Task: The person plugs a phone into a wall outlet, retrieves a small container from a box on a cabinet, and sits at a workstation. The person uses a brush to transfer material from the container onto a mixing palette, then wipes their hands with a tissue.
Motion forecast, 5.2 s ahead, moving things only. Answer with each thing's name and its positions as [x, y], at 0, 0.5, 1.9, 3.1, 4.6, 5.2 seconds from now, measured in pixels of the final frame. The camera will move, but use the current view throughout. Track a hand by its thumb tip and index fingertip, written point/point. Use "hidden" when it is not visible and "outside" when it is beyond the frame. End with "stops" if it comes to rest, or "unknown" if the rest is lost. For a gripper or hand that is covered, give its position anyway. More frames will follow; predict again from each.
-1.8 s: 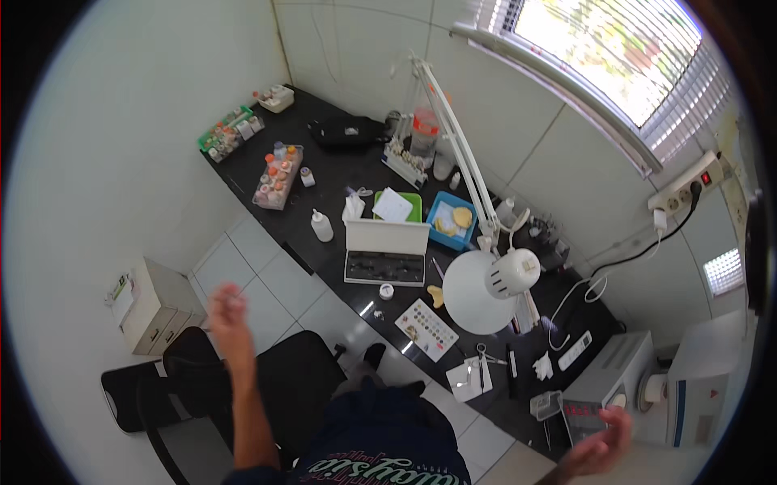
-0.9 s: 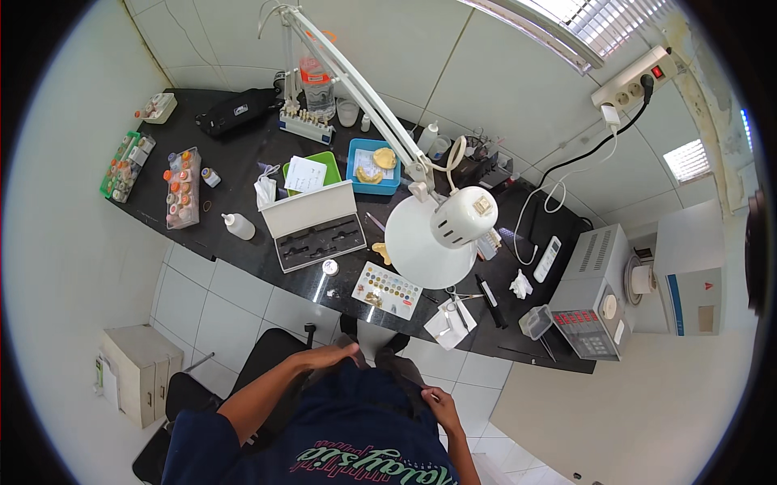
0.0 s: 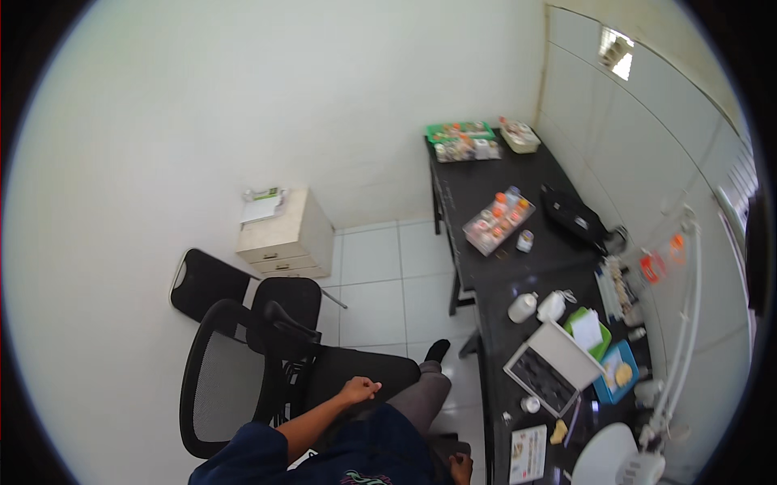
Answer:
left hand: [381, 383]/[373, 392] [354, 343]/[345, 336] [266, 235]/[268, 239] [244, 230]/[241, 231] [243, 226]/[247, 234] [234, 215]/[237, 222]
right hand: [451, 455]/[457, 454] [444, 413]/[454, 415] [315, 223]/[317, 225] [284, 216]/[291, 210] [293, 207]/[297, 208] [288, 194]/[291, 200]

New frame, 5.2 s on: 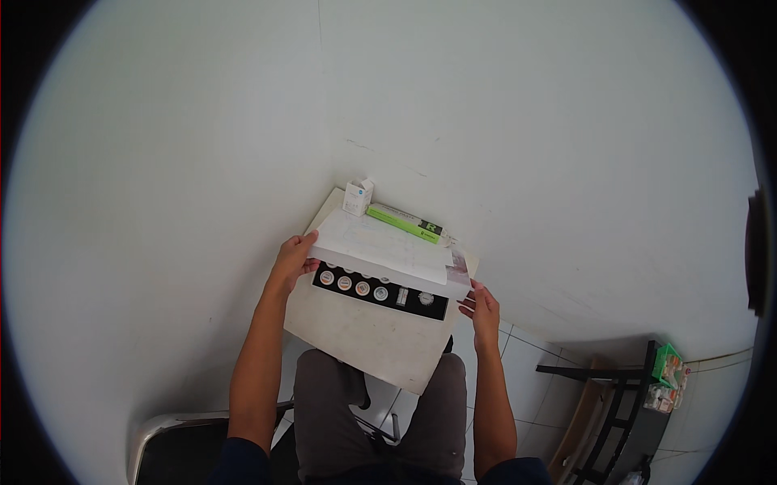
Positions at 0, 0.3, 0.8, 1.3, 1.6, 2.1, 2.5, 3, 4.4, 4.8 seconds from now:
large flat white kit box: [388, 256] [389, 258] [391, 258] [390, 256] [392, 256] [384, 264] [384, 275] hidden hidden hidden
small paste jar: hidden hidden hidden hidden hidden [448, 363] [513, 355] [622, 480] hidden hidden
white lid of the small paste jar: hidden hidden hidden hidden hidden [448, 359] [513, 352] [623, 479] hidden hidden
left hand: [315, 229]/[314, 243] [315, 221]/[317, 236] [319, 214]/[321, 231] [321, 211]/[321, 229] [321, 211]/[322, 230] [309, 264]/[310, 268] [337, 307]/[329, 290] [613, 484]/[630, 472] unknown
right hand: [476, 285]/[464, 286] [449, 310]/[444, 311] [393, 290]/[400, 280] [397, 289]/[403, 279] [405, 278]/[420, 275] [439, 363]/[452, 351] [510, 359]/[522, 343] [625, 480]/[626, 477] unknown

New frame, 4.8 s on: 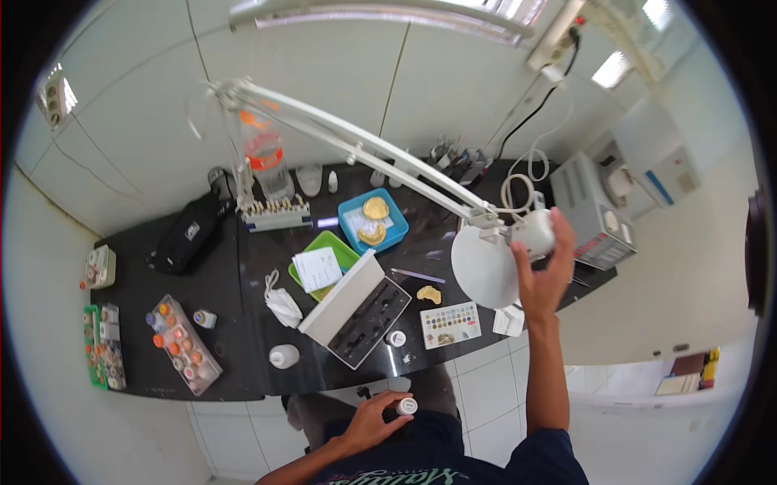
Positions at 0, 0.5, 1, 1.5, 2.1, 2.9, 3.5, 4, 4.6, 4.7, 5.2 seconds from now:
small paste jar: [404, 409] [450, 384] [363, 379] [343, 378] [344, 379] [337, 374] [337, 371] stops
white lid of the small paste jar: [408, 406] [451, 382] [362, 376] [341, 376] [343, 377] [337, 372] [337, 370] stops
clear plastic cup of water: [310, 179] [310, 179] [310, 179] [310, 179] [315, 167] [429, 277] [469, 262] [467, 259] [473, 268] stops
left hand: [412, 419]/[412, 397] [451, 391]/[449, 371] [362, 371]/[350, 369] [349, 375]/[331, 373] [354, 373]/[334, 372] [340, 367]/[323, 364] stops
right hand: [515, 244]/[555, 212] [577, 278]/[574, 261] [441, 259]/[438, 253] [321, 176]/[328, 151] [308, 170]/[325, 140] [421, 283]/[432, 235] [461, 262]/[476, 244] [460, 260]/[469, 234] [431, 261]/[427, 259] [426, 259]/[424, 257] [435, 260]/[435, 253]

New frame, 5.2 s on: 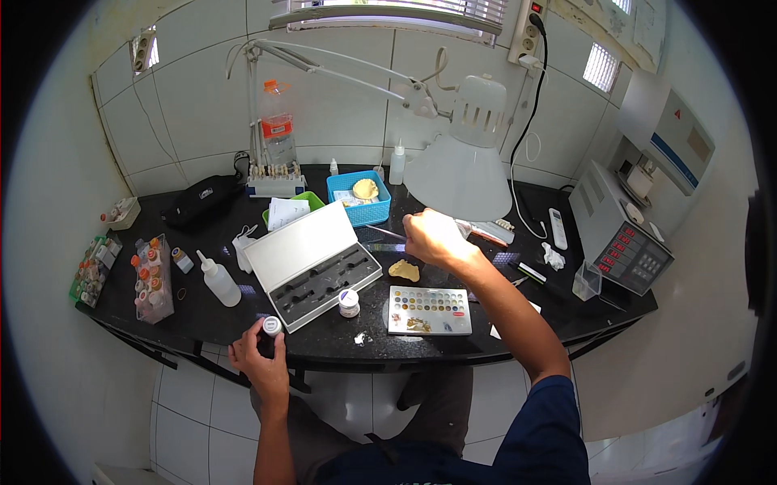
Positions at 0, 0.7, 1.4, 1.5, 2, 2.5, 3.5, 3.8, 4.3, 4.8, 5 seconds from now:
thin lilac-handled spatula brush: [391, 233] [477, 228] [473, 230] [472, 229] [472, 229] [472, 228] [608, 366] [522, 436] [497, 437] [465, 437] [453, 433]
left hand: [280, 338]/[262, 324] [280, 341]/[261, 325] [281, 341]/[255, 322] [281, 341]/[256, 322] [272, 357]/[241, 340] [279, 422]/[265, 408] [346, 448]/[344, 446] [369, 438]/[365, 431] [398, 438]/[396, 429] [435, 429]/[434, 412] [436, 439]/[428, 432]
right hand: [415, 241]/[416, 236] [475, 220]/[483, 208] [465, 217]/[469, 187] [465, 216]/[470, 186] [463, 212]/[469, 181] [461, 207]/[469, 184] [631, 350]/[617, 361] [531, 436]/[528, 437] [500, 440]/[502, 442] [486, 437]/[489, 438] [466, 435]/[471, 433]

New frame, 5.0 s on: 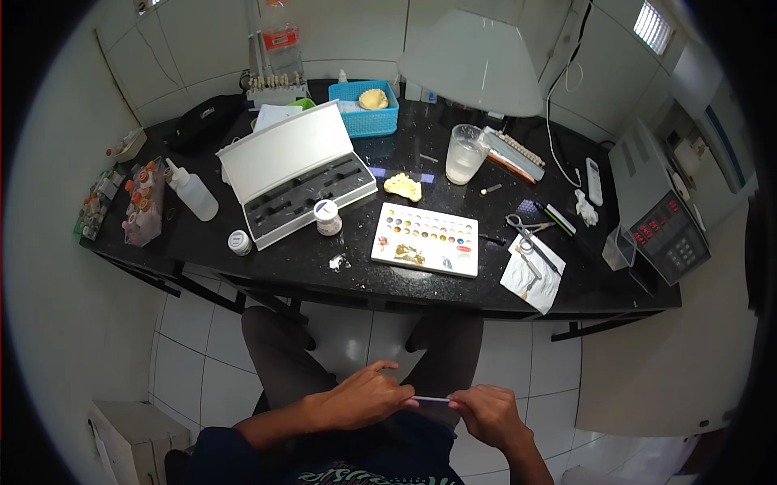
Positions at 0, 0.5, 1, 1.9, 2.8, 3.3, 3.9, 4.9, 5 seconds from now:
small paste jar: [240, 244] [240, 244] [240, 244] [359, 342] [465, 323] [446, 309] [423, 305] stops
white lid of the small paste jar: [238, 240] [238, 240] [238, 240] [361, 333] [472, 329] [505, 214] [475, 209] stops
thin lilac-handled spatula brush: [435, 399] [477, 380] [455, 359] [368, 338] [481, 362] [513, 212] [498, 221] [506, 310] [498, 313]
left hand: [414, 402]/[408, 391] [333, 243]/[305, 198] [256, 258]/[221, 236] [356, 341]/[356, 323] [451, 323]/[474, 333] [444, 333]/[436, 303] [427, 329]/[413, 298] [432, 325]/[415, 296] [433, 326]/[416, 297]
right hand: [451, 404]/[457, 403] [482, 379]/[477, 379] [453, 359]/[446, 356] [346, 342]/[369, 327] [459, 358]/[468, 325] [506, 233]/[517, 217] [520, 232]/[506, 215] [486, 311]/[491, 302] [474, 318]/[478, 304]

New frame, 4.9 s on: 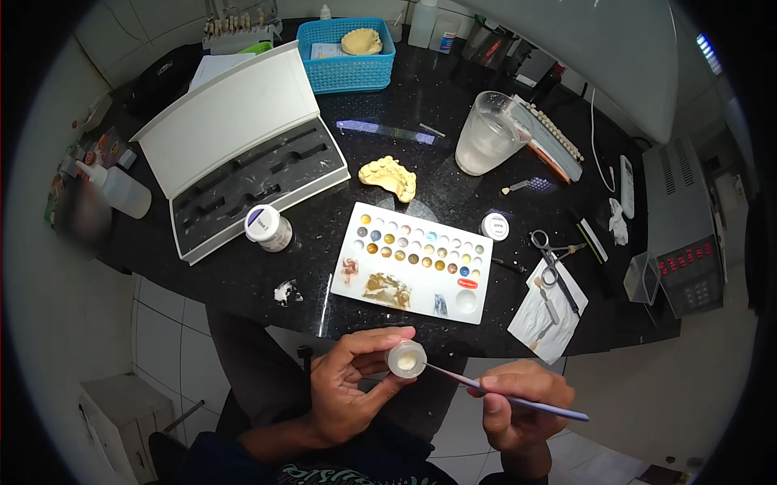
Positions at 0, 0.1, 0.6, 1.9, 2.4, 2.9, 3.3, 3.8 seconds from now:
thin lilac-handled spatula brush: [510, 394] [499, 396] [495, 398] [495, 398] [499, 392] [506, 371] [526, 345] [508, 359]
left hand: [411, 377]/[392, 340] [412, 379]/[393, 342] [413, 381]/[394, 345] [412, 381]/[400, 347] [411, 381]/[406, 351] [413, 381]/[404, 347] [413, 382]/[396, 346] unknown
right hand: [484, 389]/[493, 379] [465, 391]/[475, 380] [461, 392]/[465, 381] [465, 392]/[469, 384] [474, 387]/[479, 378] [501, 370]/[497, 362] [515, 341]/[518, 328] [498, 357]/[498, 341]

